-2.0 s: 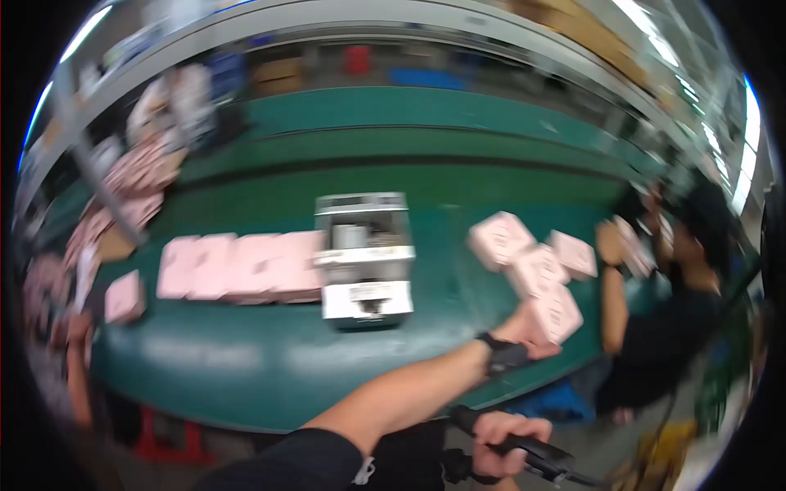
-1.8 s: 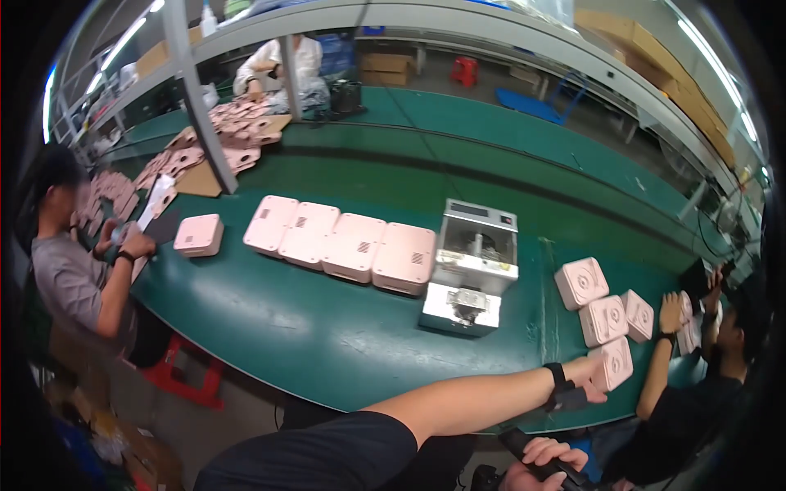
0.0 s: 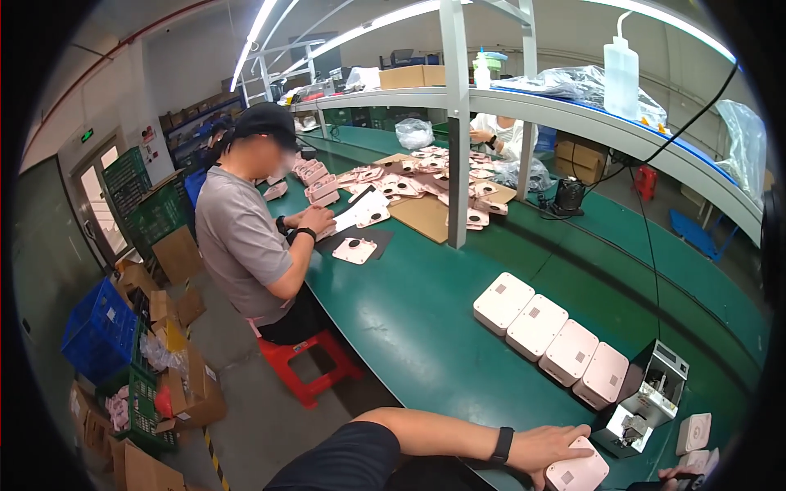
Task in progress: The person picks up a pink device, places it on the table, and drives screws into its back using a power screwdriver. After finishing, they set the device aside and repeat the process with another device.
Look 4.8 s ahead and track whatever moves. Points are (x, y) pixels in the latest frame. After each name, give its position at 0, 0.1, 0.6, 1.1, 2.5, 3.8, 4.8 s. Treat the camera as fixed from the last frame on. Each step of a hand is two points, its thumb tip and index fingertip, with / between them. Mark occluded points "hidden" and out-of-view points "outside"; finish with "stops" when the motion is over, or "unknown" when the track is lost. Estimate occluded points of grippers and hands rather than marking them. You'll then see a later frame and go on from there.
black power screwdriver: (657, 486) outside (715, 414) (696, 415) (706, 413) (681, 405) (663, 394)
pink box-shaped device: (577, 468) (583, 473) (594, 448) (591, 444) stops
left hand: (533, 486)/(592, 452) (539, 486)/(601, 450) (541, 474)/(587, 438) stops
right hand: (672, 478)/(680, 469) (673, 485)/(681, 476) (726, 387)/(720, 391) (703, 389)/(699, 392) (718, 389)/(714, 387) (679, 389)/(678, 389) (650, 378)/(653, 375)

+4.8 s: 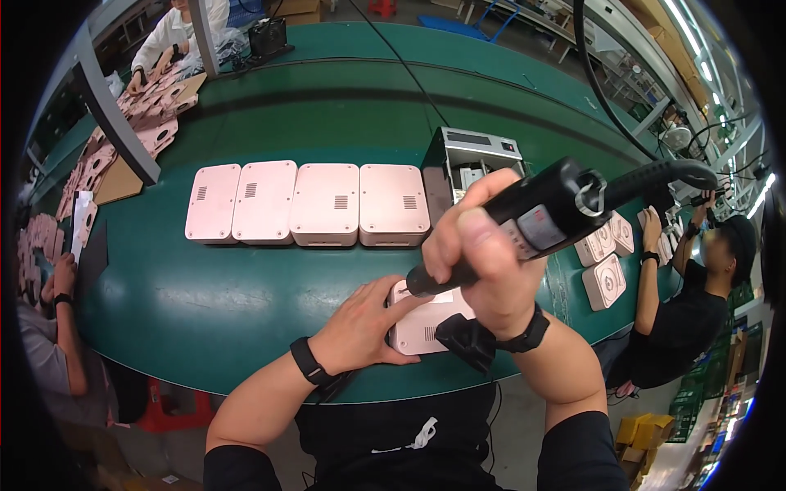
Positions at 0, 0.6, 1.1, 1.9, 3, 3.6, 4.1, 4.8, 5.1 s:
black power screwdriver: (510, 227) (502, 236) (598, 220) (601, 289) (585, 307) (587, 302) (600, 286) (563, 277) (585, 286)
left hand: (410, 356)/(429, 293) (410, 355)/(430, 296) (407, 354)/(426, 293) (406, 351)/(427, 290) (404, 351)/(426, 290) (399, 354)/(428, 289) (388, 355)/(420, 295) (387, 341)/(420, 277) (394, 347)/(422, 282)
right hand: (466, 215)/(469, 201) (438, 240)/(451, 221) (584, 193)/(570, 187) (607, 270)/(585, 256) (576, 310)/(564, 283) (584, 306)/(567, 277) (546, 303)/(543, 266) (522, 310)/(534, 303) (543, 303)/(538, 280)

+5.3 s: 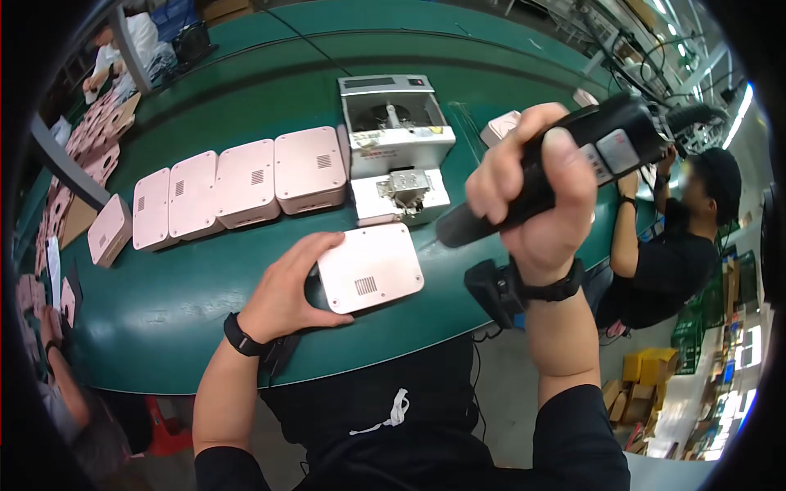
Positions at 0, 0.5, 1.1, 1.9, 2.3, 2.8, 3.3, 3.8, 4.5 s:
black power screwdriver: (555, 169) (501, 118) (486, 254) (482, 196) (527, 139) (464, 234) (373, 307) (359, 341) (522, 341)
pink box-shaped device: (370, 266) (377, 264) (368, 268) (370, 262) (372, 265) (367, 263) (365, 268) (367, 268) (383, 282)
left hand: (346, 318)/(341, 233) (365, 321)/(342, 229) (364, 320)/(342, 228) (367, 318)/(344, 232) (365, 317)/(345, 230) (366, 313)/(343, 227) (364, 310)/(344, 232) (365, 308)/(348, 231) (359, 321)/(354, 254)
right hand: (550, 132)/(525, 127) (497, 74)/(479, 90) (510, 258)/(492, 213) (513, 177)/(470, 180) (553, 96)/(518, 96) (528, 199)/(461, 180) (332, 342)/(376, 259) (326, 426)/(354, 309) (514, 378)/(514, 323)

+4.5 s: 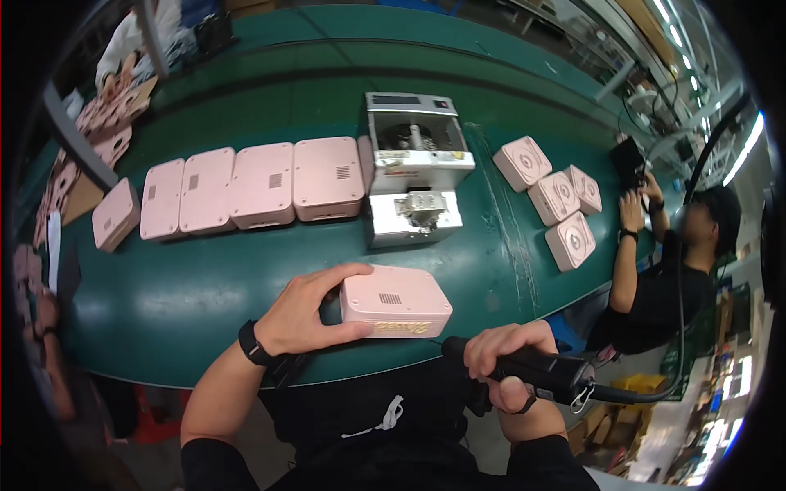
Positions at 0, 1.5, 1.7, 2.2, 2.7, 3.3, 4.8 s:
black power screwdriver: (522, 367) (535, 372) (540, 364) (533, 361) (540, 341) (577, 277) (518, 210)
pink box-shaped device: (394, 302) (537, 220) stops
pink box-shaped device: hidden (80, 266) (80, 266) (94, 243) (141, 322) (396, 305) (378, 291)
left hand: (365, 335)/(365, 270) (506, 272)/(513, 230) (338, 232)/(339, 207) (111, 267)/(100, 251) (161, 364)/(144, 339) (360, 345)/(384, 290) (353, 339)/(365, 270)
right hand: (513, 400)/(515, 349) (551, 388)/(542, 351) (566, 375)/(554, 340) (555, 374)/(547, 336) (557, 340)/(542, 314) (577, 269)/(566, 240) (521, 189)/(506, 183)

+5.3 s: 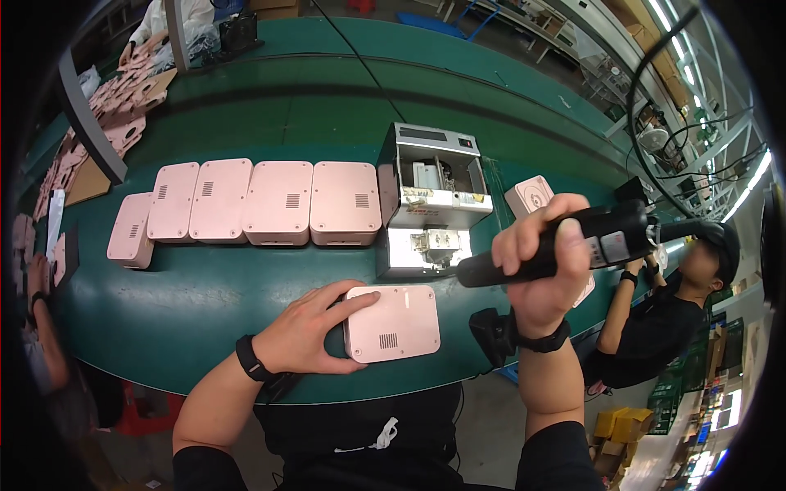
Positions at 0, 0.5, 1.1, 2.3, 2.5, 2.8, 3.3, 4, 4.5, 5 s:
black power screwdriver: (559, 248) (537, 236) (497, 246) (534, 247) (510, 261) (488, 247) (438, 255) (431, 265) (558, 217) (569, 295)
pink box-shaped device: (392, 322) (389, 321) (384, 333) (381, 342) (374, 326) (382, 320) (381, 320) (381, 324) (381, 318) (385, 316)
left hand: (358, 362)/(375, 299) (361, 361)/(377, 295) (370, 360)/(387, 291) (373, 367)/(389, 293) (367, 365)/(388, 302) (364, 360)/(388, 309) (364, 364)/(392, 313) (363, 363)/(392, 316) (356, 357)/(380, 310) (355, 359)/(379, 304)
right hand: (558, 221)/(544, 211) (537, 201)/(518, 194) (491, 221)/(489, 211) (555, 210)/(537, 208) (558, 218)/(527, 209) (502, 225)/(467, 205) (413, 261)/(414, 228) (383, 286)/(392, 236) (567, 184)/(546, 178) (593, 270)/(560, 256)

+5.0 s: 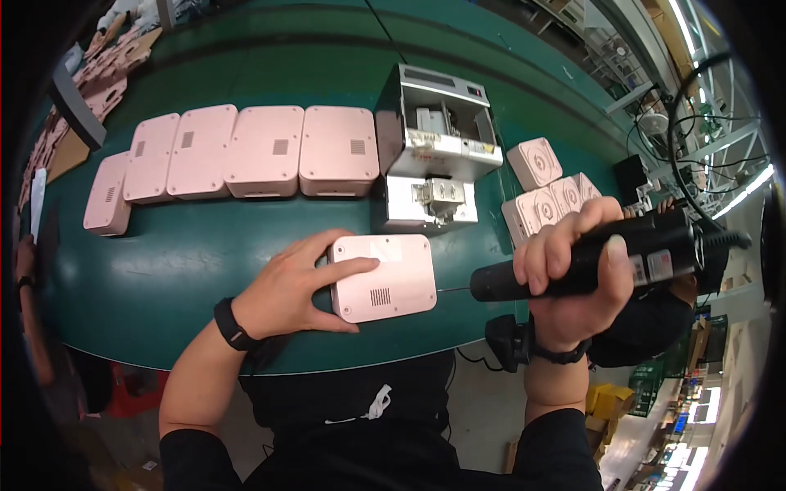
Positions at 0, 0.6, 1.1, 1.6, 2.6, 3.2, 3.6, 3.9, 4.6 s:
black power screwdriver: (589, 260) (556, 288) (553, 296) (576, 176) (512, 322) (585, 232) (554, 204) (502, 352) (398, 363)
right hand: (617, 236)/(579, 219) (563, 287)/(543, 257) (561, 307)/(542, 263) (592, 145)/(563, 135) (521, 357)/(507, 282) (627, 211)/(585, 189) (595, 171)/(552, 161) (565, 412)/(524, 283) (407, 462)/(419, 319)

